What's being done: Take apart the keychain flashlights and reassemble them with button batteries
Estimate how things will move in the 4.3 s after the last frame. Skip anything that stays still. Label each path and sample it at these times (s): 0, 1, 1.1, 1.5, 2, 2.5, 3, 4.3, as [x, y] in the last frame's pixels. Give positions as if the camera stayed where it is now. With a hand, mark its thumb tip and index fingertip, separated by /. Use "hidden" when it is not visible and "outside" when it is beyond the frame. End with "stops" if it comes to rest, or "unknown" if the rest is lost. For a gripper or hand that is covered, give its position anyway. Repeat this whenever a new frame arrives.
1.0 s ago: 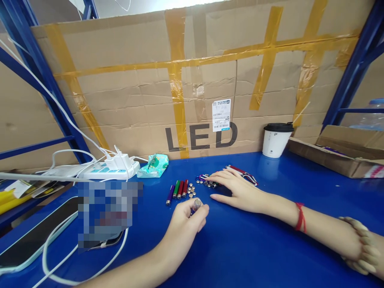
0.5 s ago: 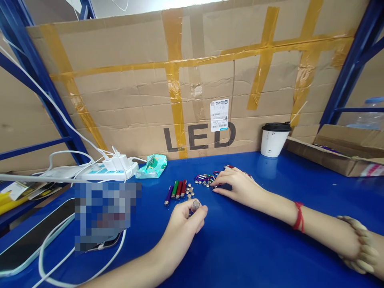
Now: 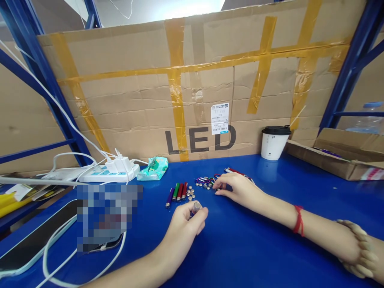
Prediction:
blue keychain flashlight body: [195, 208] [191, 203] [192, 203] [194, 200] [201, 209] [200, 211] [199, 212] [204, 217]
small silver flashlight end cap: hidden [214, 185] [213, 186] [214, 191] [210, 198] [210, 201] [210, 202] [215, 214]
left hand: [208, 204]/[197, 221] [205, 201]/[201, 205] [206, 202]/[200, 204] [199, 196]/[203, 206] [213, 204]/[217, 204] [213, 204]/[219, 199] [211, 203]/[217, 202] [214, 214]/[213, 223]
right hand: [216, 193]/[215, 191] [211, 187]/[216, 185] [211, 188]/[216, 186] [208, 191]/[219, 194] [209, 196]/[214, 200] [211, 201]/[213, 203] [209, 204]/[217, 208] [214, 211]/[216, 213]

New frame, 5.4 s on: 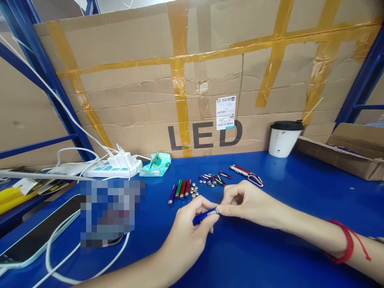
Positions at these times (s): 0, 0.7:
small silver flashlight end cap: [217, 210] [214, 201]
left hand: [218, 212]/[218, 217] [213, 202]/[215, 202]
right hand: [214, 211]/[222, 215] [216, 192]/[215, 195]

